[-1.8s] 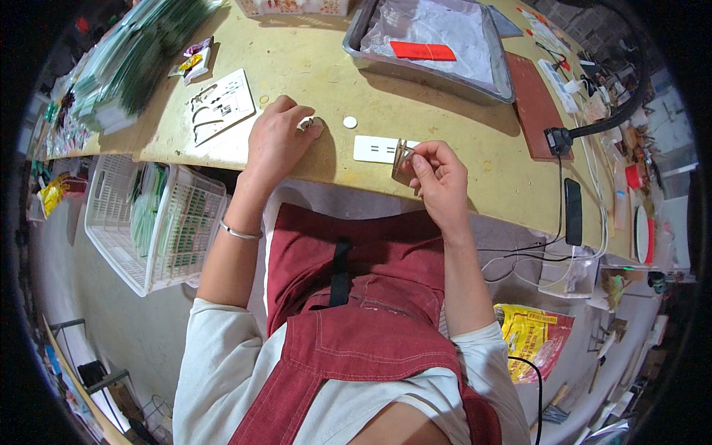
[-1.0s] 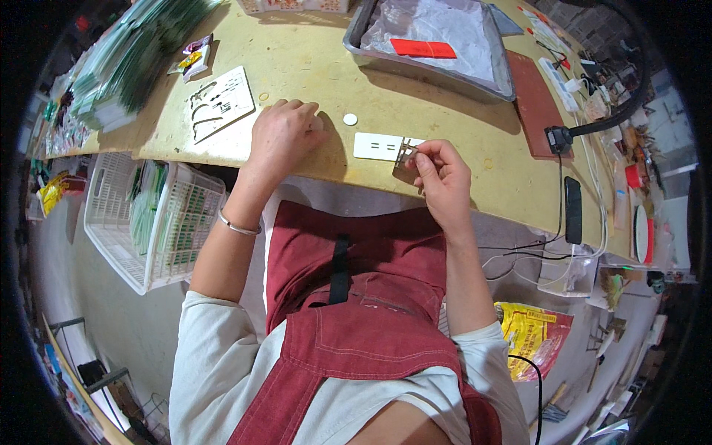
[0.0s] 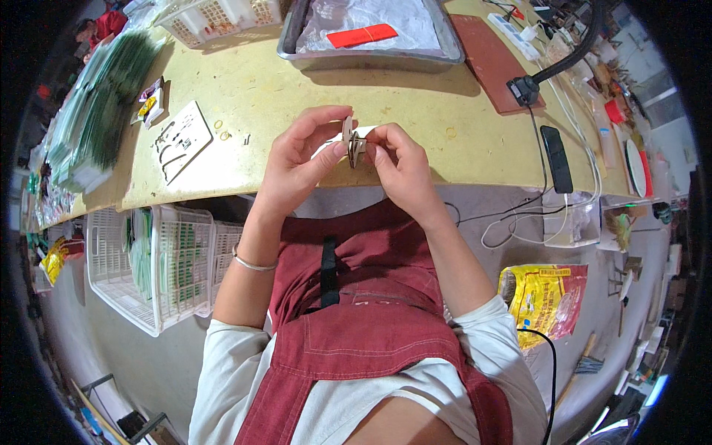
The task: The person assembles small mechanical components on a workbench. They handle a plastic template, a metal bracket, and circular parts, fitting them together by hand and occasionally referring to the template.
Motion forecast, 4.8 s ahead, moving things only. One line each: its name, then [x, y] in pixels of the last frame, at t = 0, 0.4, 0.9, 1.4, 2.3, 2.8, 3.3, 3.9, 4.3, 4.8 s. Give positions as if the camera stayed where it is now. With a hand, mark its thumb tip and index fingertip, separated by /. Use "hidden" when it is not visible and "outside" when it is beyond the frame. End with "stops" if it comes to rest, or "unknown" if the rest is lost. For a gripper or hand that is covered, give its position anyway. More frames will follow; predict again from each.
round wooden disc piece: [347, 130] [348, 135] [344, 135] [341, 134] [344, 136] [344, 140] [349, 141] [374, 143] [379, 143] [388, 151]
wooden A-shaped bracket: [353, 152] [352, 154] [349, 153] [348, 152] [349, 154] [351, 153] [354, 160] [374, 155] [376, 159] [388, 161]
left hand: [346, 145]/[347, 112] [346, 153]/[351, 120] [342, 149]/[344, 119] [340, 146]/[343, 118] [343, 150]/[347, 121] [342, 153]/[344, 126] [349, 157]/[348, 127] [381, 160]/[354, 116] [389, 159]/[360, 117] [397, 166]/[370, 123]
right hand: [372, 149]/[368, 141] [374, 152]/[369, 143] [368, 154]/[366, 144] [359, 155]/[361, 141] [361, 156]/[361, 141] [357, 150]/[363, 140] [362, 151]/[361, 143] [390, 147]/[386, 142] [393, 150]/[390, 138] [393, 163]/[395, 144]

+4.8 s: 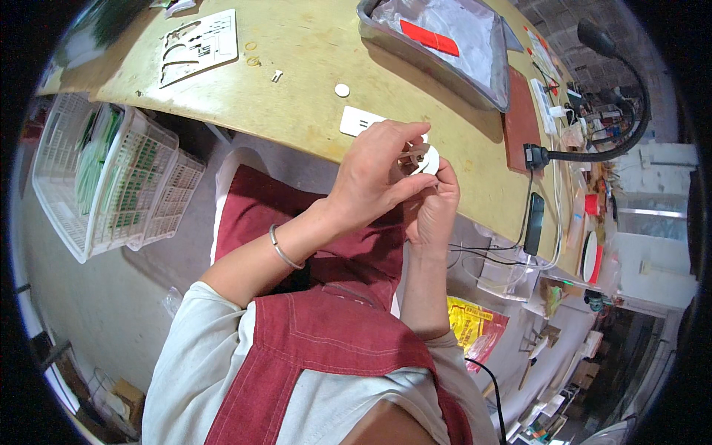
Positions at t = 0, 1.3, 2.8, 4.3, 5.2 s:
round wooden disc piece: [426, 160] [417, 166] [407, 164] [402, 160] [397, 160]
wooden A-shaped bracket: [409, 166] [395, 191] [387, 188] [382, 187] [376, 189]
small wooden clip: [277, 76] [277, 76] [258, 74] [365, 202] [365, 180]
left hand: [425, 177]/[426, 128] [402, 173]/[409, 149] [268, 76]/[266, 70] [363, 199]/[365, 189] [357, 184]/[357, 172]
right hand: [414, 170]/[423, 154] [410, 173]/[407, 154] [406, 176]/[399, 156] [402, 173]/[396, 152] [397, 178]/[388, 155]

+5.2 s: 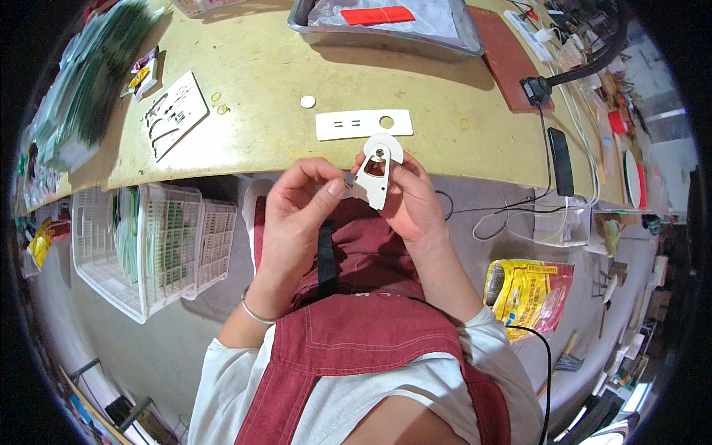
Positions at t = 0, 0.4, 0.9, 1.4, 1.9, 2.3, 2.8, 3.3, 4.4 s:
round wooden disc piece: [383, 147] [376, 150] [373, 152] [373, 154] [372, 156] [373, 159] [374, 161] [367, 160] [369, 165]
wooden A-shaped bracket: [372, 181] [366, 187] [367, 188] [368, 189] [368, 191] [369, 194] [372, 198] [362, 188] [354, 165]
small wooden clip: [349, 179] [367, 157] [367, 160] [365, 162] [365, 166] [366, 168] [366, 172] [353, 166] [357, 167]
left hand: [341, 186]/[338, 175] [354, 162]/[351, 153] [350, 167]/[351, 159] [346, 169]/[347, 163] [350, 175]/[353, 169] [353, 178]/[356, 170] [350, 180]/[355, 172] [346, 174]/[346, 160] [350, 176]/[348, 163]
right hand: [388, 165]/[373, 145] [381, 167]/[371, 148] [381, 169]/[370, 150] [379, 169]/[370, 153] [379, 172]/[370, 156] [378, 172]/[371, 158] [379, 172]/[371, 162] [379, 168]/[375, 160] [372, 173]/[377, 167]

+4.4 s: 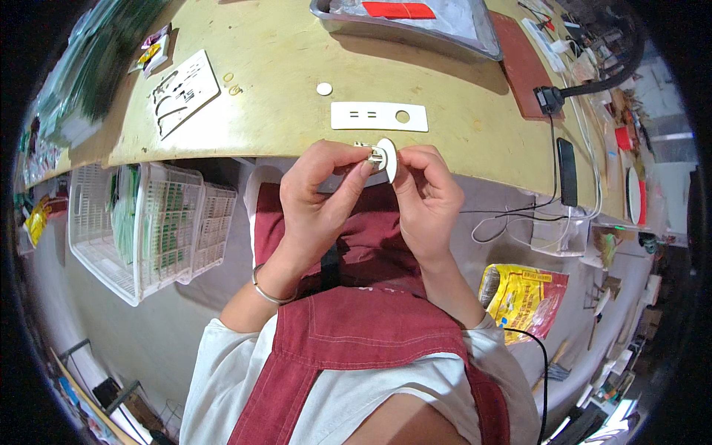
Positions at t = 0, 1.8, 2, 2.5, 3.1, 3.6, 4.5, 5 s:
round wooden disc piece: [386, 158] [353, 150] [353, 148] [354, 146] [377, 133] [371, 138] [318, 105] [316, 103]
wooden A-shaped bracket: [372, 157] [360, 168] [360, 167] [358, 161] [366, 149] [364, 151] [315, 114] [312, 113]
small wooden clip: [375, 159] [359, 158] [363, 154] [363, 149] hidden hidden hidden hidden
small notched wooden axle piece: hidden [368, 164] [371, 159] [371, 152] [377, 152] [382, 152] [333, 124] [331, 117]
left hand: [367, 167]/[365, 154] [355, 164]/[354, 151] [357, 164]/[354, 145] [356, 165]/[349, 140] [375, 168]/[359, 124] [375, 171]/[366, 133] [324, 131]/[310, 82] [321, 135]/[304, 77]
right hand: [389, 166]/[394, 160] [368, 175]/[373, 169] [372, 172]/[377, 165] [372, 166]/[376, 163] [395, 158]/[387, 152] [389, 157]/[386, 150] [336, 122]/[335, 118] [340, 122]/[338, 115]

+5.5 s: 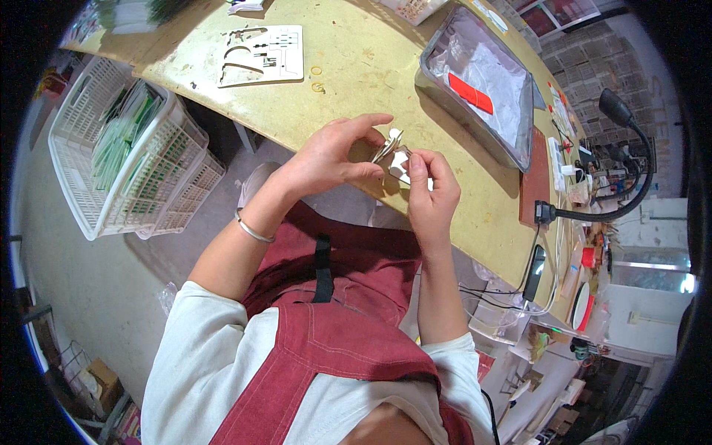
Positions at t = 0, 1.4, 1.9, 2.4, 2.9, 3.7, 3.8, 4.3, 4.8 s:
left hand: [379, 175]/[390, 119] [378, 175]/[391, 122] [370, 178]/[390, 140] [368, 172]/[389, 139] [360, 171]/[386, 138] [360, 170]/[381, 136] [366, 172]/[382, 137] stops
right hand: [413, 158]/[410, 157] [400, 166]/[400, 163] [400, 166]/[400, 162] [378, 163]/[390, 144] [375, 163]/[385, 148] [372, 163]/[384, 152] [372, 164]/[384, 152] [386, 172]/[396, 160] [397, 158]/[399, 153]

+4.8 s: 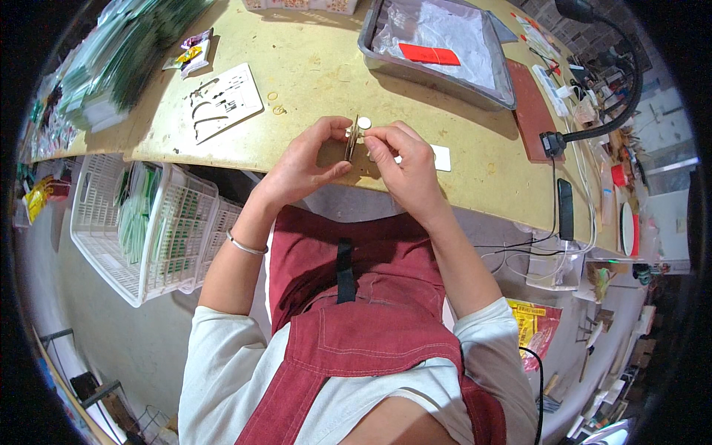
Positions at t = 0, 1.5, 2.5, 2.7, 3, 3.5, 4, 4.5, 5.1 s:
right hand: [368, 144]/[370, 139] [366, 136]/[366, 138] [371, 152]/[376, 157] [371, 151]/[376, 154] [371, 152]/[375, 155] [373, 157]/[376, 146] [372, 149]/[373, 139] [377, 126]/[375, 125] [376, 146]/[375, 138]

